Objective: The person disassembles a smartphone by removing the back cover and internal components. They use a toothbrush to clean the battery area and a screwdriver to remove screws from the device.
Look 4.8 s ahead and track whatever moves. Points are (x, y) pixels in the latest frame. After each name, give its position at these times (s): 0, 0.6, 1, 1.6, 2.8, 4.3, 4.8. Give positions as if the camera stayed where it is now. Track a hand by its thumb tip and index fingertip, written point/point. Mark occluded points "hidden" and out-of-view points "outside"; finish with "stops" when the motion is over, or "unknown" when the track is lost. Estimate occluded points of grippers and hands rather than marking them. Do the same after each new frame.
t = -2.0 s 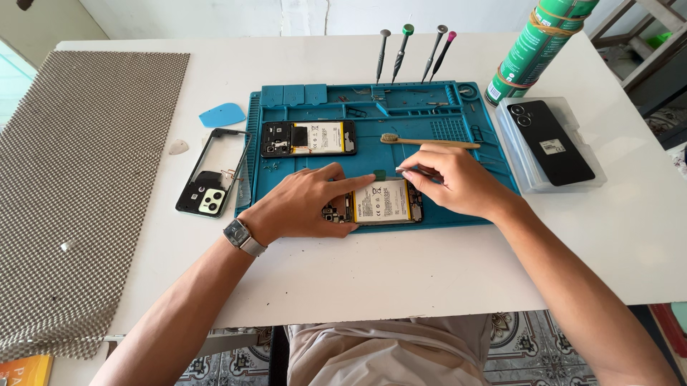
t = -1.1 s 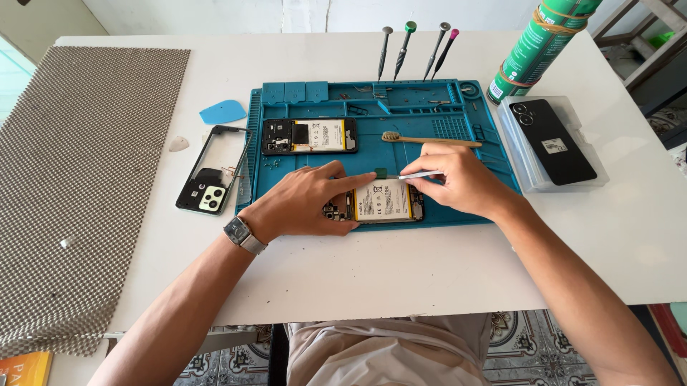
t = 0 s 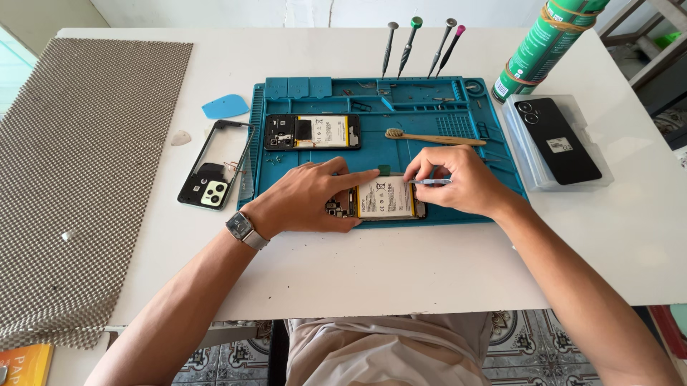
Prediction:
thin metal pry tool: (430, 181) (424, 181) (433, 161) (451, 141) (467, 129) hidden hidden
small grey opening pick: (180, 138) (180, 138) (180, 138) (180, 138) (161, 133) (168, 117) (263, 147)
left hand: (354, 224)/(375, 175) (354, 224)/(374, 175) (353, 223)/(374, 174) (354, 216)/(359, 175) (181, 136)/(163, 130) (180, 119)/(160, 115) (266, 130)/(261, 124)
right hand: (415, 188)/(427, 184) (412, 187)/(421, 182) (416, 169)/(419, 161) (437, 152)/(435, 147) (451, 137)/(440, 146) outside (446, 124)/(461, 132)

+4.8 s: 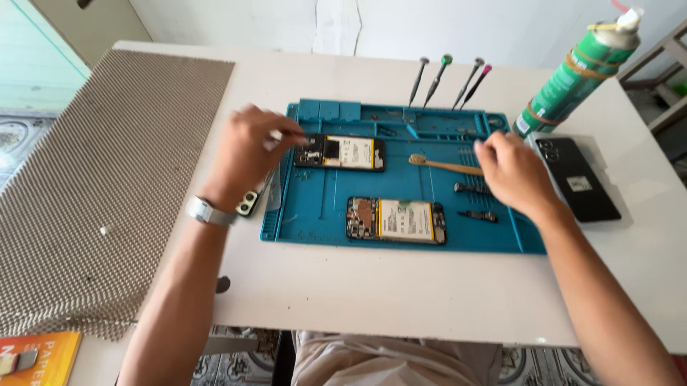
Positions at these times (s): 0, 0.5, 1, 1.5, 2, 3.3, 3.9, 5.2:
small grey opening pick: (299, 155) (413, 198) (404, 191) (418, 208) (411, 209) (407, 204) (409, 204) (404, 209)
left hand: (304, 141)/(299, 135) (406, 207)/(407, 196) (396, 204)/(393, 194) (388, 247)/(394, 196) stops
right hand: (473, 147)/(486, 156) (420, 206)/(419, 186) (411, 197)/(411, 197) (428, 215)/(424, 207) (426, 218)/(419, 213) (428, 212)/(417, 209) (429, 212)/(419, 209) (419, 217)/(415, 215)

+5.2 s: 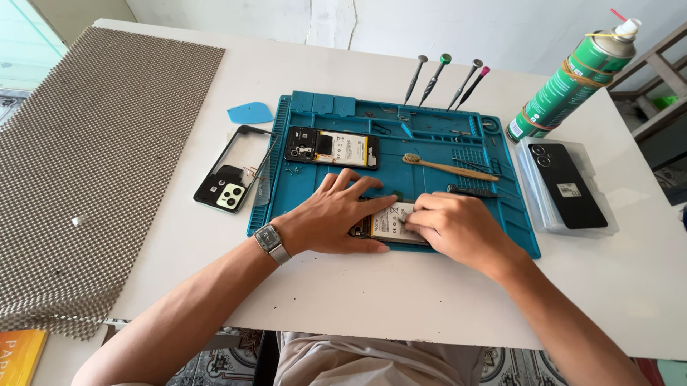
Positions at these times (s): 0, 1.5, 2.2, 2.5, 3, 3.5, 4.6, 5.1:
small grey opening pick: (403, 217) (401, 215) (402, 213) (402, 215) (402, 215) (402, 212) (419, 209) (422, 209)
right hand: (417, 225)/(413, 222) (412, 221)/(412, 219) (416, 222)/(412, 218) (417, 223)/(412, 220) (416, 225)/(411, 222) (416, 223)/(410, 221) (427, 213)/(427, 210) (428, 214)/(426, 206)

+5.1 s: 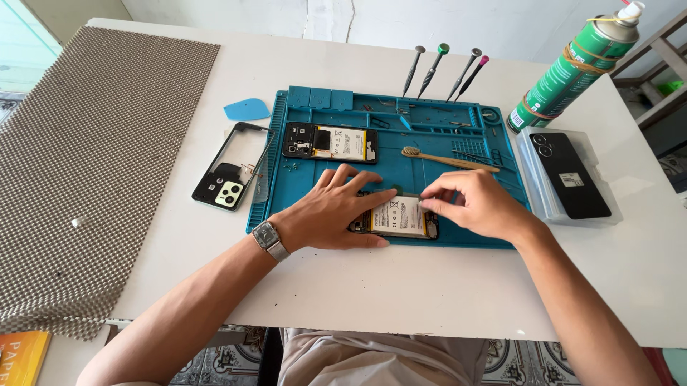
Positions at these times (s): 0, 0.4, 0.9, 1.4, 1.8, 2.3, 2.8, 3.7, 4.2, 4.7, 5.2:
right hand: (428, 207)/(426, 199) (424, 202)/(424, 195) (422, 201)/(423, 202) (421, 198)/(430, 203) (420, 199)/(429, 203) (420, 199)/(430, 203) (417, 198)/(426, 202) (414, 197)/(424, 201) (414, 197)/(423, 200) (415, 198)/(425, 201) (408, 197)/(417, 200)

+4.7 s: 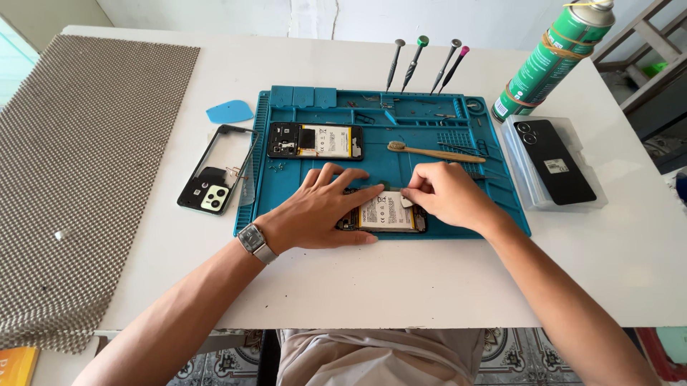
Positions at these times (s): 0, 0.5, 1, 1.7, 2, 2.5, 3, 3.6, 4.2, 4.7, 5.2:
small grey opening pick: (407, 202) (397, 201) (398, 201) (391, 212) (388, 210) (398, 210) (395, 210) (396, 207) (394, 205) (392, 210) (401, 201)
right hand: (402, 194)/(412, 196) (394, 193)/(404, 195) (395, 194)/(405, 196) (386, 202)/(393, 202) (384, 201)/(391, 201) (388, 203)/(396, 203) (391, 199)/(398, 199) stops

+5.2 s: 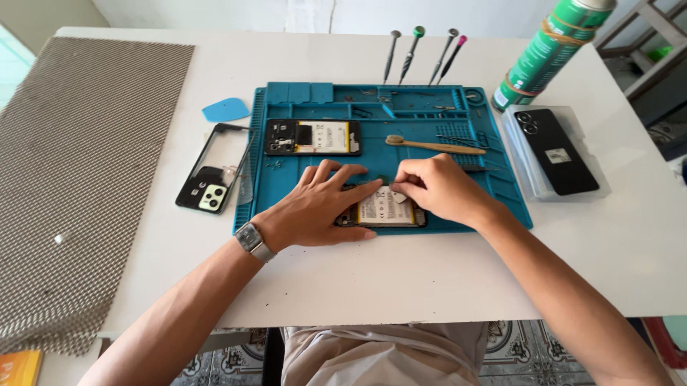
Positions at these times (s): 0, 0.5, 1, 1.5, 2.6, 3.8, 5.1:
small grey opening pick: (399, 196) (391, 204) (387, 205) (393, 194) (398, 191) (395, 212) (387, 210)
left hand: (373, 239)/(378, 185) (373, 238)/(380, 183) (374, 237)/(380, 183) (373, 238)/(379, 183) (372, 238)/(377, 183) (364, 217)/(377, 182) (368, 231)/(374, 185)
right hand: (390, 192)/(396, 191) (386, 196)/(392, 194) (386, 194)/(392, 193) (384, 189)/(390, 187) (392, 188)/(395, 186) (390, 210)/(384, 204) (380, 207)/(378, 202)

